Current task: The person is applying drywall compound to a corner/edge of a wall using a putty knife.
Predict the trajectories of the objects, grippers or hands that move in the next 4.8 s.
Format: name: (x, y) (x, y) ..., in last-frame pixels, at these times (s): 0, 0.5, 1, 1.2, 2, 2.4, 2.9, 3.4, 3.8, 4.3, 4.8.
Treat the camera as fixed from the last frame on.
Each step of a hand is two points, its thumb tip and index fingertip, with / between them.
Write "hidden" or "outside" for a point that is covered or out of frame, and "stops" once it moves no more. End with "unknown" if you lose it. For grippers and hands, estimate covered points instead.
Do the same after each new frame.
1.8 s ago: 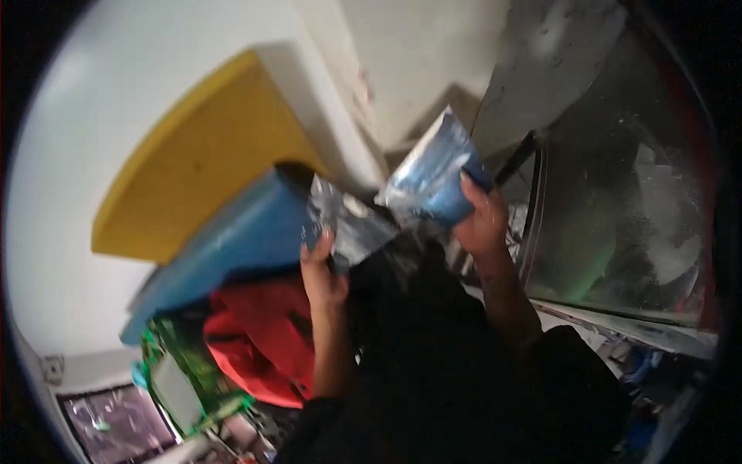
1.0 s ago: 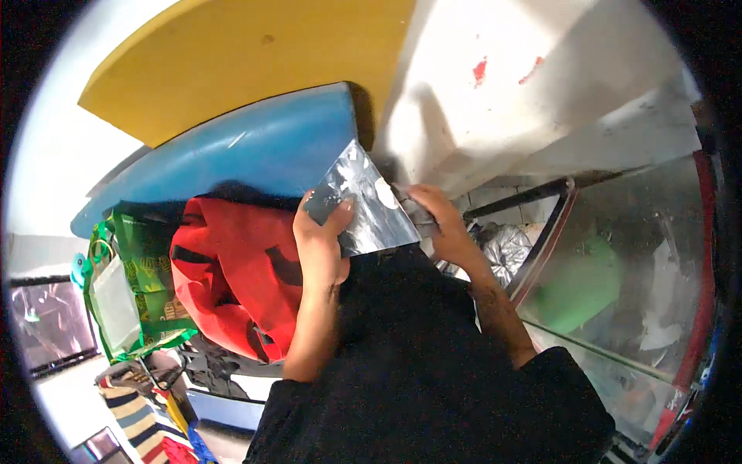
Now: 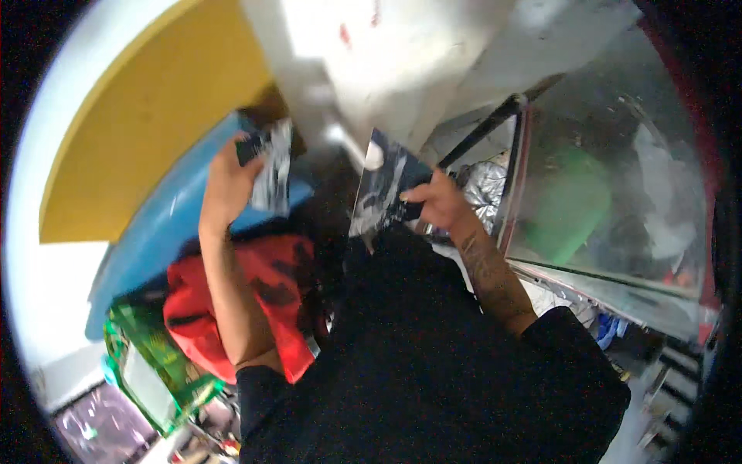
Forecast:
smaller metal putty knife: (269, 166) (322, 189) (303, 169) (306, 170) (308, 171) (308, 169) stops
left hand: (252, 167)/(243, 153) (296, 192)/(316, 180) (295, 169)/(318, 154) (300, 167)/(320, 150) (304, 167)/(321, 148) (301, 164)/(320, 144) (301, 163)/(318, 148) (303, 164)/(322, 147) (303, 162)/(321, 145) (302, 167)/(322, 147) (306, 162)/(320, 143)
right hand: (399, 208)/(385, 190) (626, 57)/(641, 37) unknown

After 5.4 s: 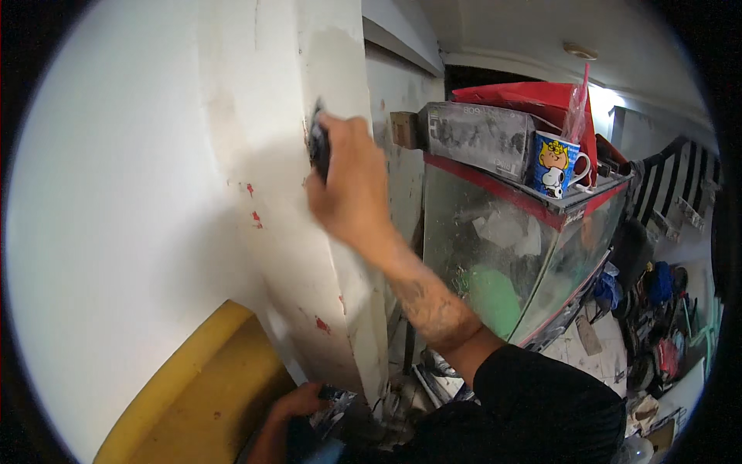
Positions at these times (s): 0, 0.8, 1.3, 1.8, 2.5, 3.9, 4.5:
smaller metal putty knife: (332, 406) (338, 408) (327, 419) (316, 428) (351, 463) (348, 453) (355, 459)
wide putty knife with blue grip: (319, 139) (424, 303) (423, 375) (403, 372) (382, 400) (392, 421) (380, 313)
left hand: (330, 404)/(331, 387) (333, 403)/(332, 384) (324, 416)/(324, 405) (308, 422)/(295, 404) outside/(337, 460) (340, 460)/(326, 460) outside/(332, 463)
right hand: (326, 166)/(329, 119) (443, 306)/(424, 271) (432, 370)/(422, 361) (410, 373)/(401, 363) (388, 396)/(380, 392) (403, 425)/(376, 418) (398, 338)/(375, 322)

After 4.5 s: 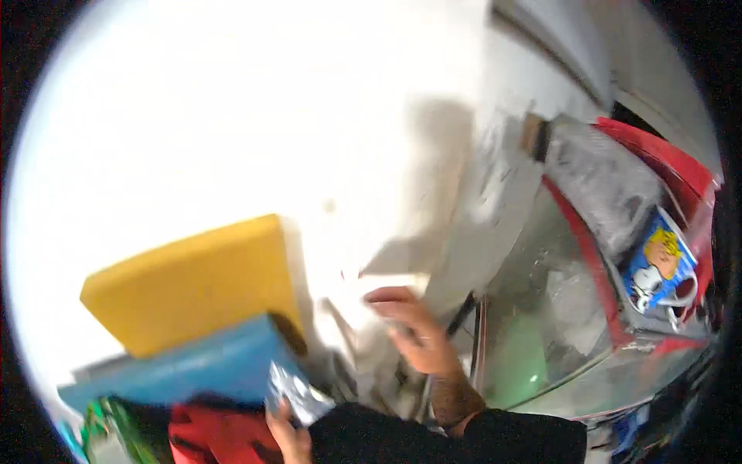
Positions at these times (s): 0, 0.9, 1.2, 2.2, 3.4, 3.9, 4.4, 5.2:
smaller metal putty knife: (296, 394) (295, 390) (299, 403) (305, 398) (314, 396) (306, 401) (306, 406) (323, 390)
wide putty knife with blue grip: (392, 296) (427, 5) (422, 83) (472, 5) (376, 360) hidden hidden (365, 387)
left hand: (286, 400)/(278, 384) (286, 402)/(285, 393) (283, 409)/(287, 400) (293, 395)/(300, 388) (302, 393)/(303, 384) (297, 401)/(299, 390) (297, 403)/(300, 392) (314, 387)/(312, 378)
right hand: (392, 330)/(376, 301) (437, 35)/outside (417, 115)/(399, 66) (493, 18)/outside (390, 374)/(372, 344) (538, 92)/(541, 43) (468, 116)/(461, 71) (379, 402)/(364, 369)

